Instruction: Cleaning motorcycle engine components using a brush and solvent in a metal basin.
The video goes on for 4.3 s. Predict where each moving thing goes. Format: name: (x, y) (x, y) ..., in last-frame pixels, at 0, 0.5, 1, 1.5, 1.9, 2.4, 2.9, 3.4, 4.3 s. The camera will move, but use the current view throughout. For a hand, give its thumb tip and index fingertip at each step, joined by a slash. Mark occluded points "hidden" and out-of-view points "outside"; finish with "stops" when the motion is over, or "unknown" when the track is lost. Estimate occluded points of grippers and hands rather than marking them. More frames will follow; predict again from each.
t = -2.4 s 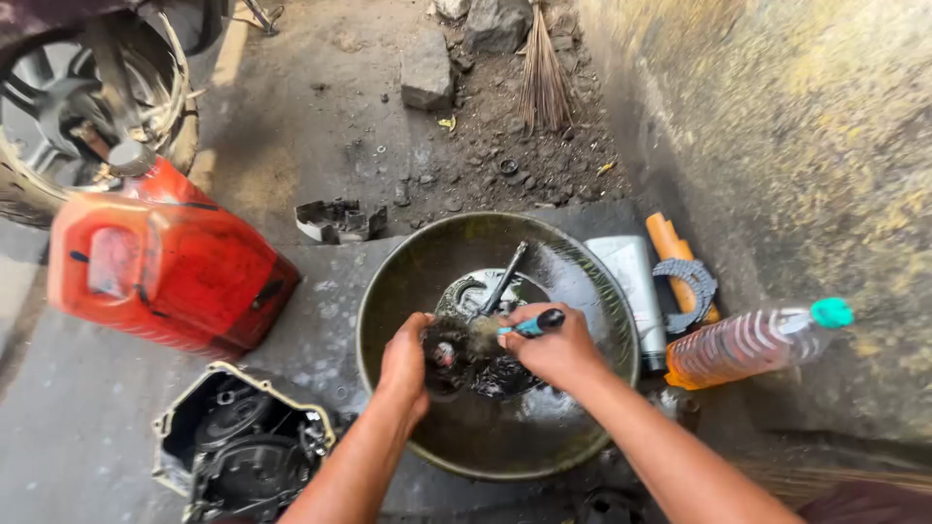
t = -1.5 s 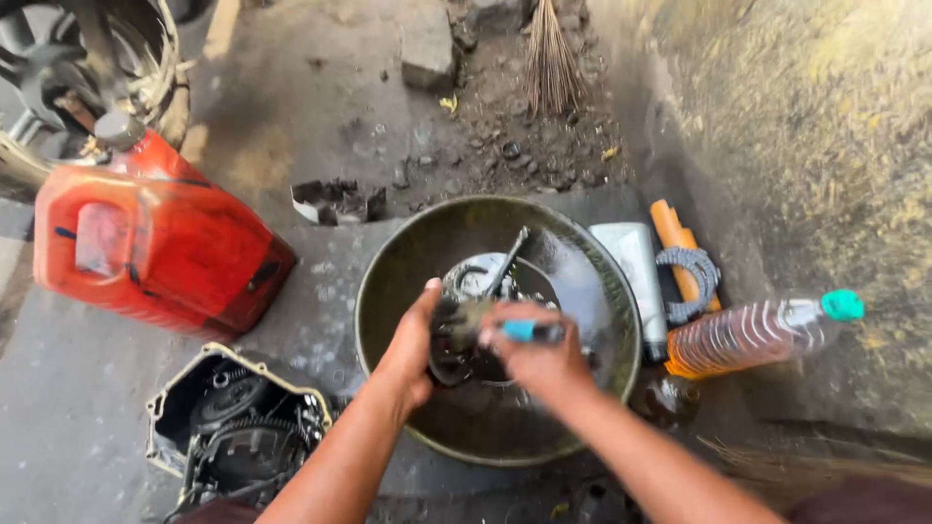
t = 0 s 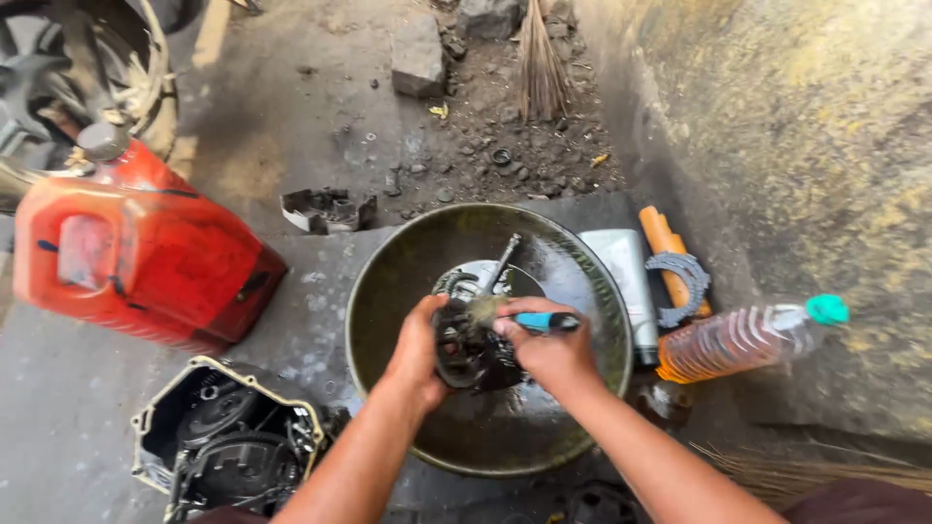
brush with teal and black handle: (524, 317) (513, 328) (508, 327) (515, 337) (521, 336) (487, 359) (489, 369) (509, 355) (492, 346)
round metal clutch hub: (465, 346) (444, 326) (436, 318) (438, 323) (452, 339) (446, 351) (451, 345) (445, 335) (452, 334)
left hand: (441, 296)/(468, 311) (402, 285)/(432, 289) (405, 276)/(422, 287) (404, 278)/(426, 286) (421, 292)/(438, 300) (436, 296)/(474, 313) (432, 292)/(471, 306) (398, 272)/(437, 273) (428, 286)/(468, 303)
right hand: (499, 324)/(501, 312) (484, 333)/(491, 322) (485, 333)/(493, 321) (488, 340)/(491, 328) (495, 339)/(501, 329) (466, 372)/(470, 358) (471, 375)/(475, 356) (481, 352)/(484, 351) (473, 356)/(472, 342)

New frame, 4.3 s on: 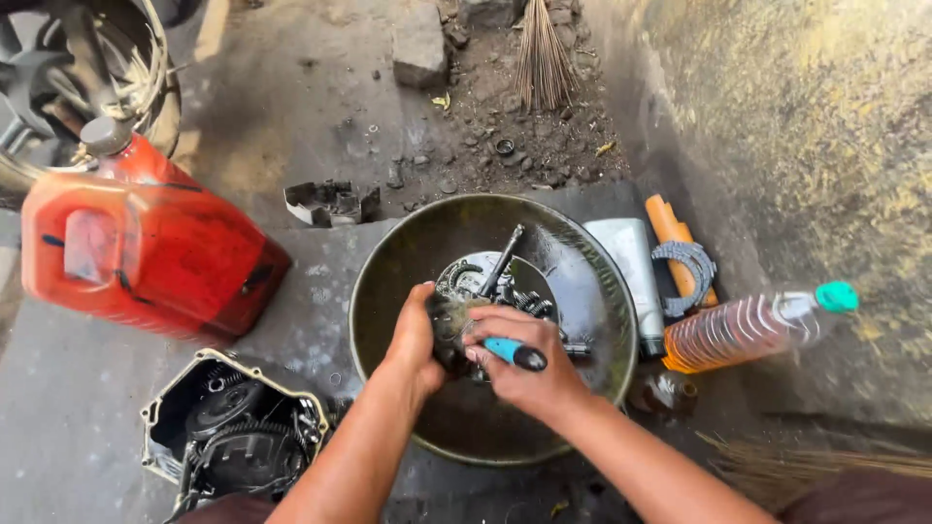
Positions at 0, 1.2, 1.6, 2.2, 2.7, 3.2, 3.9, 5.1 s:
brush with teal and black handle: (492, 344) (494, 371) (500, 344) (513, 321) (516, 334) (507, 368) (514, 341) (504, 338)
round metal clutch hub: (453, 332) (451, 326) (457, 337) (472, 343) (462, 342) (440, 332) (444, 334) (455, 333)
left hand: (428, 284)/(469, 301) (415, 278)/(427, 282) (430, 284)/(474, 297) (457, 301)/(485, 312) (446, 306)/(456, 311) (411, 279)/(458, 293) (420, 284)/(452, 296) (429, 288)/(461, 298)
right hand: (473, 354)/(472, 340) (469, 373)/(464, 361) (471, 345)/(471, 337) (485, 328)/(483, 316) (480, 338)/(480, 330) (498, 378)/(502, 367) (484, 345)/(484, 333) (470, 345)/(478, 331)

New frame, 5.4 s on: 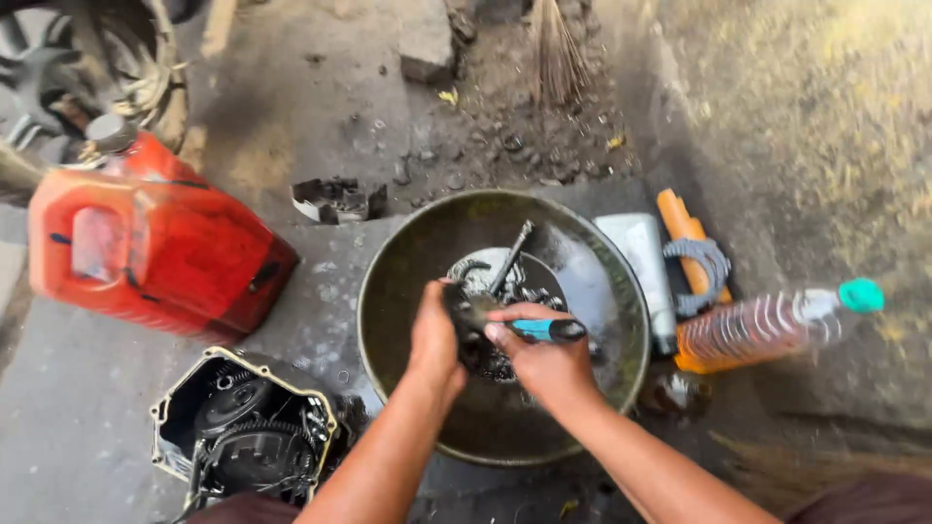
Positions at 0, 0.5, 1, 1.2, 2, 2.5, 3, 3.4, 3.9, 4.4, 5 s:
brush with teal and black handle: (521, 326) (506, 354) (505, 348) (506, 347) (499, 368) (505, 361) (521, 336) (509, 348) (532, 305) (530, 307) (518, 329)
round metal clutch hub: (466, 326) (440, 314) (449, 329) (458, 330) (449, 340) (464, 357) (482, 373) (470, 352) (480, 337) (481, 346) (486, 360)
left hand: (442, 280)/(467, 287) (405, 270)/(432, 277) (397, 265)/(406, 258) (428, 288)/(435, 279) (420, 282)/(459, 305) (450, 307)/(473, 327) (477, 317)/(508, 340) (463, 292)/(494, 317) (467, 290)/(496, 298) (469, 301)/(489, 316) (481, 319)/(497, 323)
right hand: (489, 331)/(493, 321) (479, 357)/(481, 342) (467, 355)/(469, 341) (472, 351)/(475, 332) (502, 380)/(494, 351) (473, 372)/(468, 347) (507, 342)/(500, 324) (490, 353)/(481, 329) (492, 328)/(508, 322) (491, 332)/(518, 332) (487, 352)/(489, 325)

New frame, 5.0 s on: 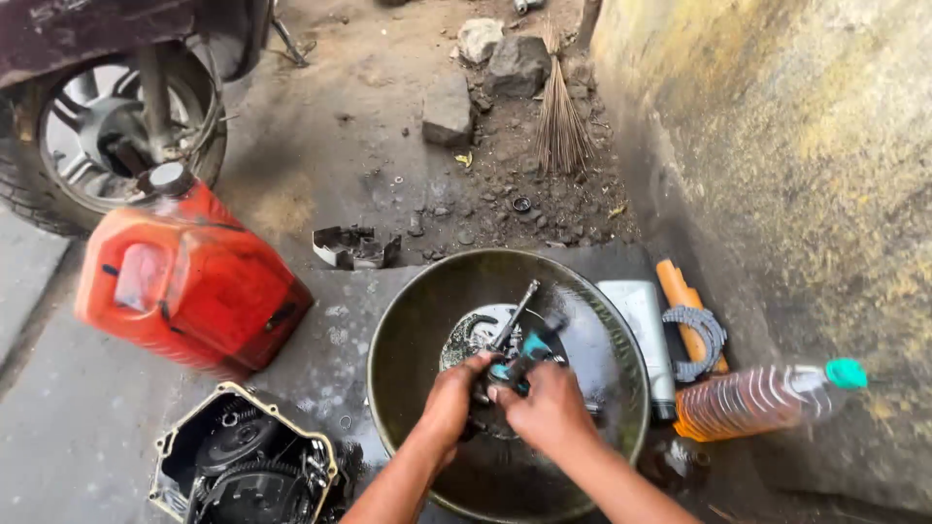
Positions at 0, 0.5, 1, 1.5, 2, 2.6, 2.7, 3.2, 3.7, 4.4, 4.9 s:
brush with teal and black handle: (520, 365) (522, 385) (516, 379) (551, 347) (520, 361) (534, 359) (523, 373) (508, 359) (520, 371) (507, 407) (520, 358)
round metal clutch hub: (485, 396) (444, 371) (442, 367) (460, 382) (468, 385) (461, 387) (437, 365) (462, 392) (457, 393) (436, 369) (468, 397)
left hand: (483, 355)/(498, 359) (422, 324)/(445, 339) (420, 322)/(442, 326) (449, 328)/(478, 340) (462, 327)/(492, 351) (457, 331)/(476, 353) (429, 312)/(451, 336) (455, 333)/(488, 357) (446, 339)/(485, 359) (418, 323)/(442, 331) (462, 345)/(486, 364)
right hand: (489, 387)/(492, 360) (506, 403)/(494, 352) (480, 383)/(476, 377) (514, 358)/(521, 368) (492, 353)/(495, 350) (499, 353)/(501, 346) (513, 379)/(518, 372) (491, 377)/(488, 361) (483, 378)/(490, 366) (496, 404)/(499, 385) (498, 356)/(498, 353)

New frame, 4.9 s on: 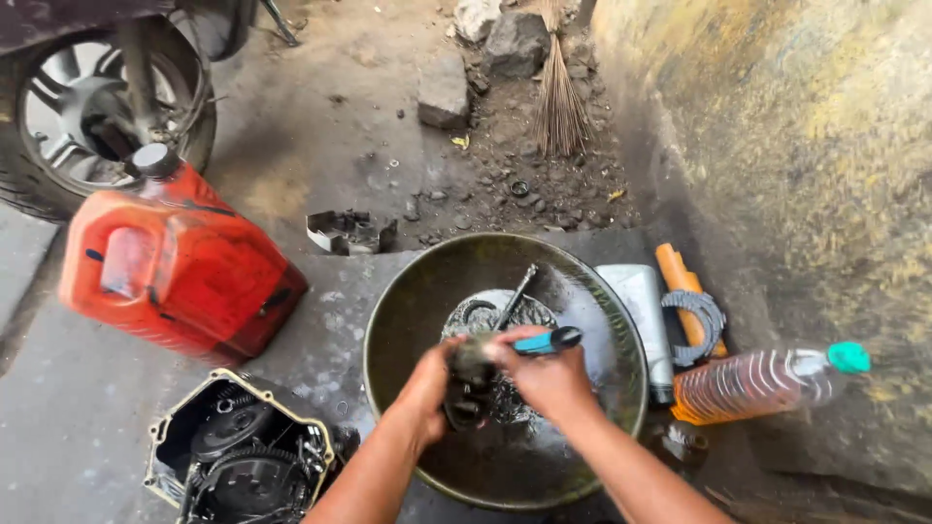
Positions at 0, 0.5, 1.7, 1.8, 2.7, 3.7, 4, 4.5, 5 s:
brush with teal and black handle: (518, 346) (516, 350) (517, 378) (530, 341) (531, 332) (536, 330) (505, 367) (534, 326) (514, 368)
round metal clutch hub: (466, 386) (467, 378) (441, 364) (443, 364) (467, 377) (481, 413) (448, 401) (446, 369) (435, 365)
left hand: (460, 334)/(484, 353) (451, 326)/(478, 339) (419, 309)/(457, 332) (429, 311)/(454, 333) (453, 319)/(491, 347) (492, 364)/(495, 376) (446, 389)/(449, 376) (433, 350)/(419, 327) (427, 353)/(423, 320)
right hand: (496, 345)/(496, 341) (490, 349)/(497, 345) (495, 394)/(504, 387) (504, 358)/(511, 353) (496, 335)/(503, 332) (511, 326)/(514, 328) (490, 370)/(497, 370) (501, 332)/(497, 345) (508, 363)/(517, 360)

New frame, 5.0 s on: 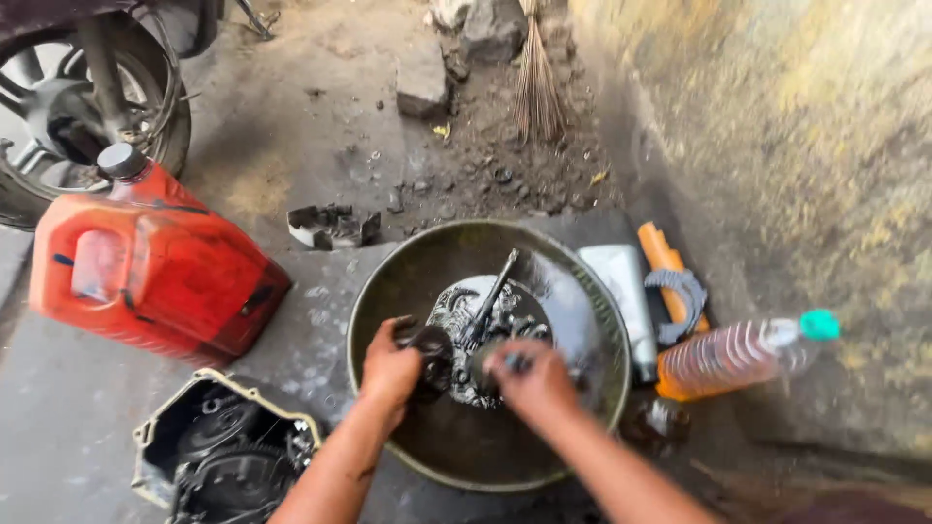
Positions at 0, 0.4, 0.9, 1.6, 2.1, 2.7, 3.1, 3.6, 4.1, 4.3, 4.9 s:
brush with teal and black handle: (507, 364) (500, 321) (501, 374) (530, 319) (500, 319) (519, 332) (496, 354) (498, 335) (515, 355) (522, 332) (536, 332)
round metal clutch hub: (428, 362) (440, 362) (423, 346) (451, 352) (445, 357) (447, 361) (451, 372) (466, 359) (438, 348) (445, 350) (447, 344)
left hand: (419, 351)/(416, 318) (431, 342)/(438, 333) (420, 341)/(423, 315) (438, 337)/(444, 319) (437, 342)/(441, 325) (438, 348)/(441, 337) (437, 333)/(444, 335) (443, 330)/(439, 335) (408, 322)/(419, 324) (414, 326)/(420, 322) (413, 322)/(433, 313)
right hand: (501, 358)/(510, 356) (480, 324)/(483, 321) (480, 369)/(486, 364) (499, 322)/(515, 322) (484, 317)/(488, 317) (494, 319)/(502, 318) (468, 362)/(467, 353) (470, 350)/(465, 339) (504, 354)/(506, 345) (508, 327)/(511, 323) (511, 325)/(510, 326)

